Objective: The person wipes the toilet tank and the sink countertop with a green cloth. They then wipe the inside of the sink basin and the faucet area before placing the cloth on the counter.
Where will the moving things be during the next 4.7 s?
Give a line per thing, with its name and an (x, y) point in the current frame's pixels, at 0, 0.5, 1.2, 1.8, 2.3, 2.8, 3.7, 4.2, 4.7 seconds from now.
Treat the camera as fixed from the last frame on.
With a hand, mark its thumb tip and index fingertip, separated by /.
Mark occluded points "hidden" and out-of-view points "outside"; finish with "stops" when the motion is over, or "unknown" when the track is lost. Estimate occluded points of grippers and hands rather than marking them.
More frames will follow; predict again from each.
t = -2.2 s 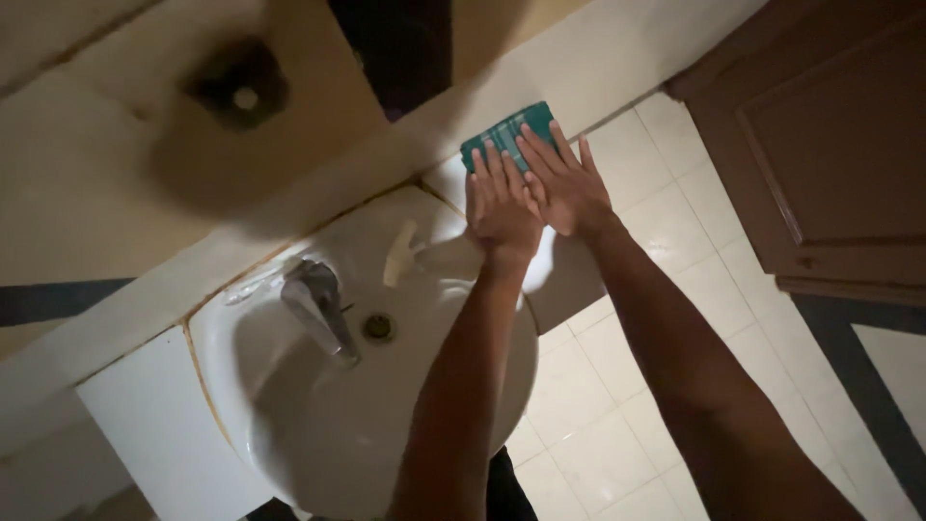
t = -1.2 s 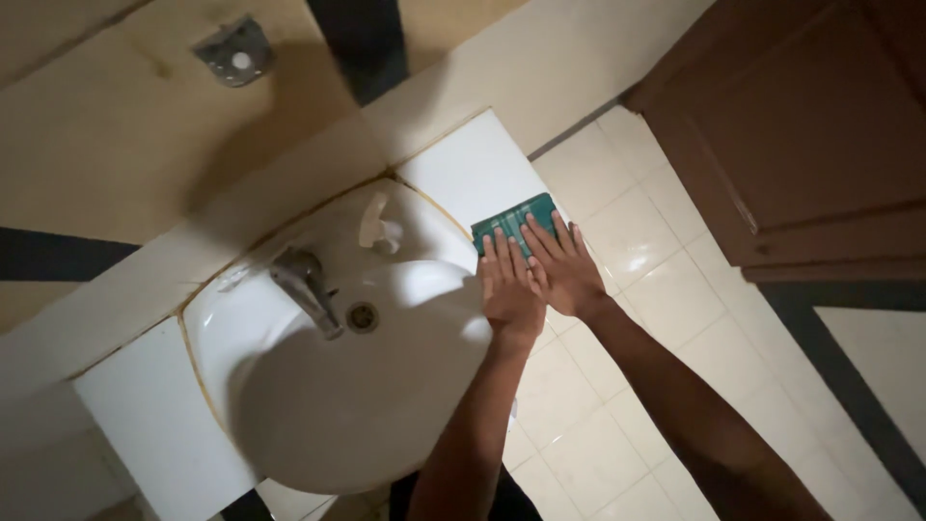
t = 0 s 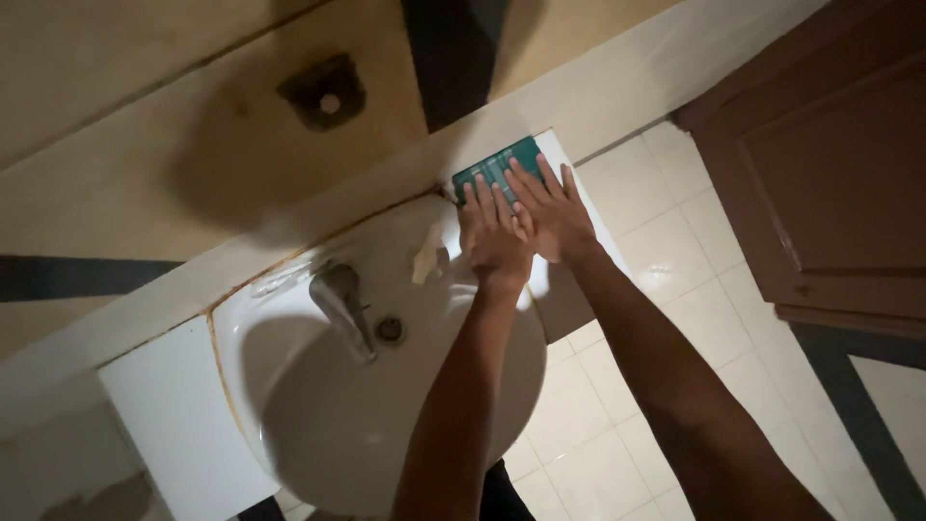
green plaid cloth: (502, 178) (506, 211) (518, 184) (544, 247) (528, 220) (495, 207) (494, 198) (493, 174) (506, 177)
left hand: (469, 224)/(475, 192) (516, 244)/(495, 214) (530, 225)/(511, 190) (555, 286)/(538, 251) (496, 251)/(500, 221) (458, 237)/(464, 207) (467, 235)/(473, 205) (459, 204)/(467, 173) (519, 214)/(499, 182)
right hand: (516, 210)/(507, 172) (521, 243)/(515, 203) (532, 219)/(527, 181) (558, 279)/(555, 242) (543, 251)/(536, 213) (514, 233)/(503, 196) (509, 235)/(504, 195) (508, 203)/(501, 166) (522, 206)/(518, 169)

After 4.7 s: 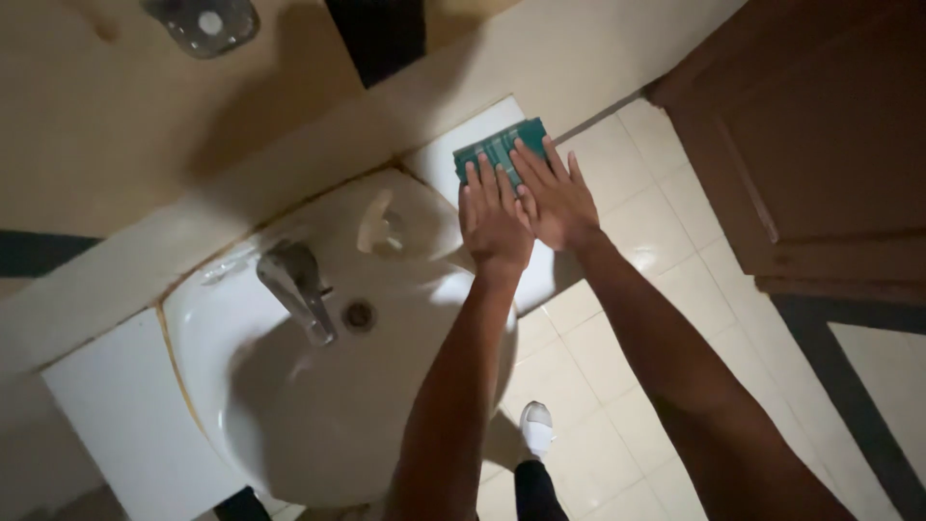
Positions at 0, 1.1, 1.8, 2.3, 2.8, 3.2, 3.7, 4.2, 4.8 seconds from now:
green plaid cloth: (503, 159) (530, 209) (515, 176) (529, 220) (551, 269) (553, 267) (563, 277) (597, 286) (750, 288)
left hand: (519, 199)/(496, 165) (505, 254)/(503, 219) (479, 208)/(487, 175) (517, 248)/(509, 221) (553, 290)/(539, 252) (552, 291)/(539, 251) (571, 316)/(551, 273) (584, 318)/(595, 295) (722, 312)/(732, 287)
right hand: (522, 190)/(515, 150) (545, 242)/(540, 202) (531, 208)/(524, 169) (541, 249)/(537, 211) (568, 326)/(564, 269) (573, 321)/(569, 283) (593, 320)/(583, 302) (633, 314)/(629, 291) (782, 306)/(779, 285)

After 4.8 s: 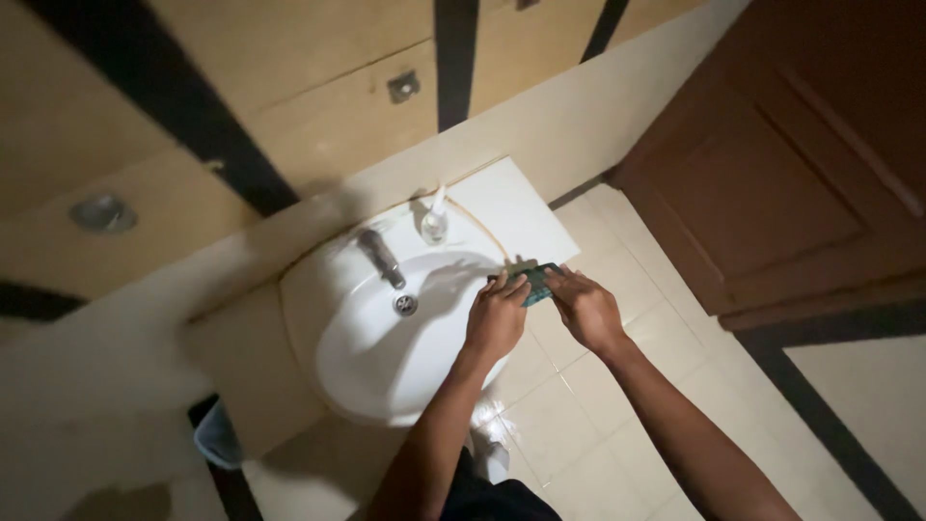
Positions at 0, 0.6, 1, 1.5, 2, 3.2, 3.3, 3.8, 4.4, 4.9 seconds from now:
green plaid cloth: (532, 284) (514, 317) (432, 346) (293, 368) (276, 375) (257, 307) (256, 305) (253, 303) (255, 343) (262, 378)
left hand: (520, 306)/(526, 286) (500, 343)/(501, 316) (419, 366)/(417, 346) (273, 397)/(277, 373) (274, 433)/(278, 407) (259, 338)/(246, 310) (258, 334)/(245, 307) (254, 328)/(239, 304) (257, 375)/(243, 346) (264, 408)/(253, 374)
right hand: (554, 295)/(546, 278) (535, 318)/(526, 308) (451, 345)/(436, 331) (329, 374)/(310, 362) (305, 420)/(296, 398) (261, 332)/(265, 301) (261, 329)/(264, 298) (262, 325)/(263, 294) (260, 369)/(264, 334) (267, 401)/(273, 365)

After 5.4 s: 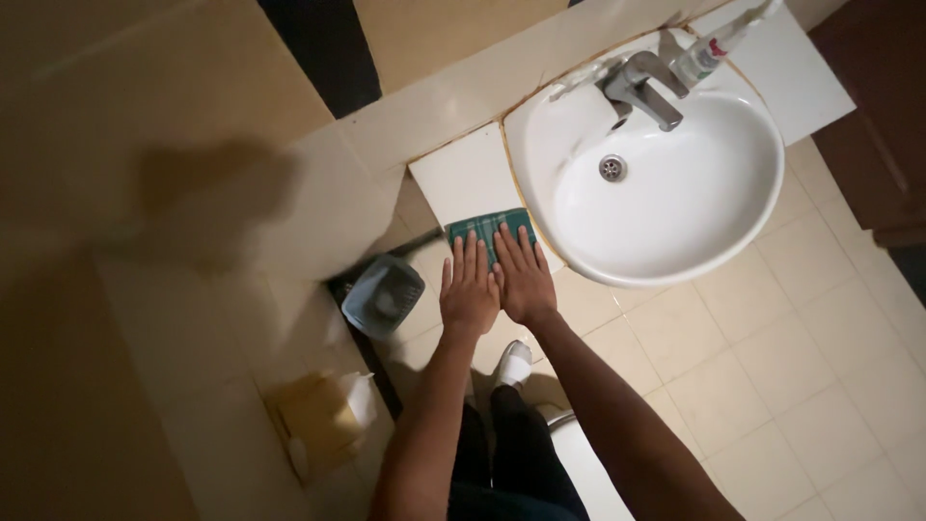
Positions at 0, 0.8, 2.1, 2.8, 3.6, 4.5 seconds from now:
green plaid cloth: (491, 242) (476, 199) (448, 155) (491, 229) (479, 161) (485, 189)
left hand: (494, 271)/(479, 239) (482, 229)/(465, 200) (454, 186)/(436, 158) (496, 260)/(478, 233) (484, 191)/(467, 163) (490, 215)/(473, 190)
right hand: (496, 268)/(499, 233) (484, 226)/(485, 190) (456, 181)/(454, 147) (499, 260)/(498, 224) (485, 186)/(488, 153) (492, 213)/(494, 180)

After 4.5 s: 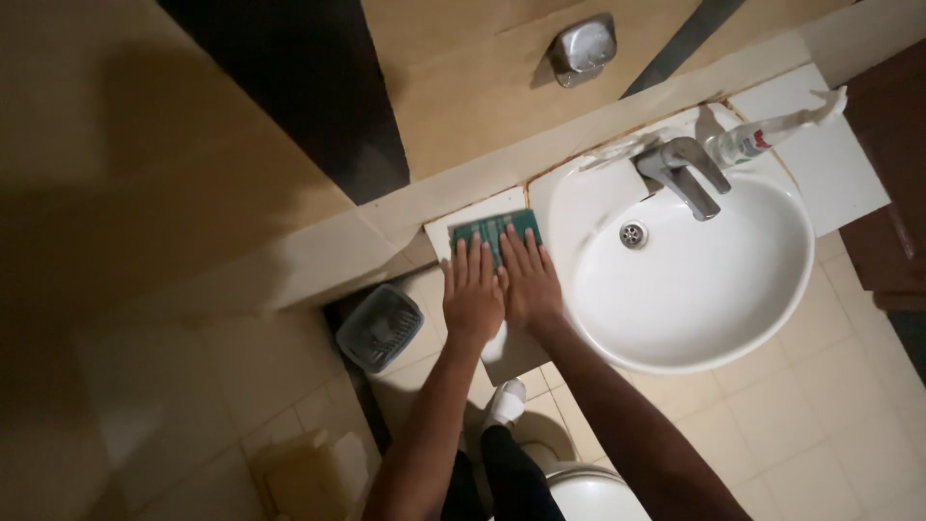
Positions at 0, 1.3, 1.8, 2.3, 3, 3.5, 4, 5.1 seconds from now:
green plaid cloth: (495, 245) (502, 293) (500, 286) (493, 245) (489, 246) (483, 267) (462, 218) (482, 207)
left hand: (498, 273)/(482, 243) (504, 324)/(488, 292) (501, 317)/(486, 283) (494, 275)/(481, 242) (491, 275)/(476, 242) (484, 296)/(469, 263) (465, 250)/(447, 218) (485, 236)/(470, 204)
right hand: (500, 271)/(505, 235) (506, 321)/(512, 284) (504, 313)/(509, 276) (497, 270)/(504, 234) (493, 270)/(499, 234) (489, 292)/(490, 253) (466, 245)/(467, 208) (488, 234)/(493, 197)

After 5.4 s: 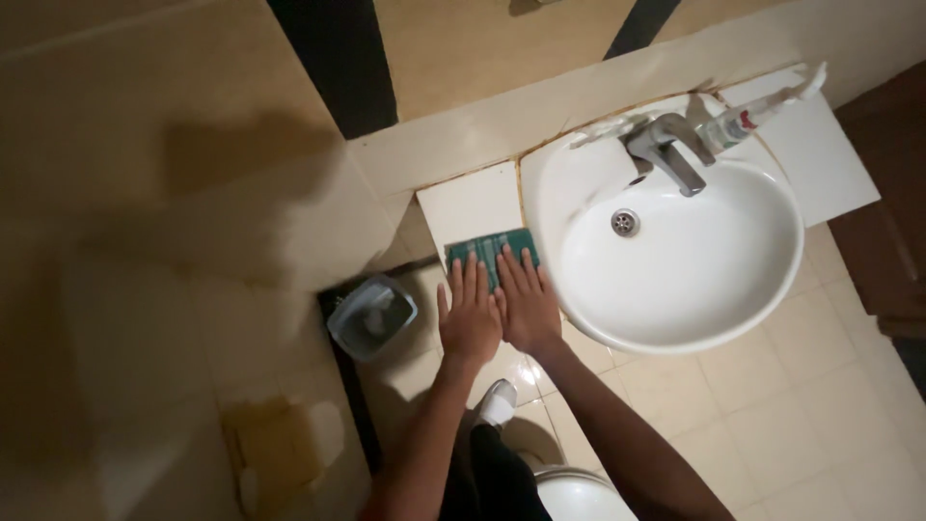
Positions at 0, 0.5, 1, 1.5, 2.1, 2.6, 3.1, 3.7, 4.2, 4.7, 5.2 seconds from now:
green plaid cloth: (492, 262) (481, 261) (465, 208) (474, 208) (492, 194) (497, 250) (492, 285) (467, 210) (479, 237) (518, 301) (539, 273)
left hand: (494, 294)/(478, 262) (485, 294)/(467, 264) (469, 240)/(452, 211) (475, 236)/(463, 205) (490, 222)/(479, 190) (497, 279)/(484, 248) (493, 319)/(478, 286) (469, 242)/(455, 212) (480, 267)/(465, 236) (513, 328)/(506, 295) (534, 302)/(533, 268)
right hand: (497, 292)/(502, 256) (486, 291)/(487, 254) (470, 237)/(471, 201) (478, 233)/(486, 200) (493, 218)/(502, 186) (498, 278)/(507, 242) (497, 315)/(499, 277) (473, 238)/(475, 203) (482, 265)/(487, 231) (518, 326)/(528, 292) (540, 298)/(552, 266)

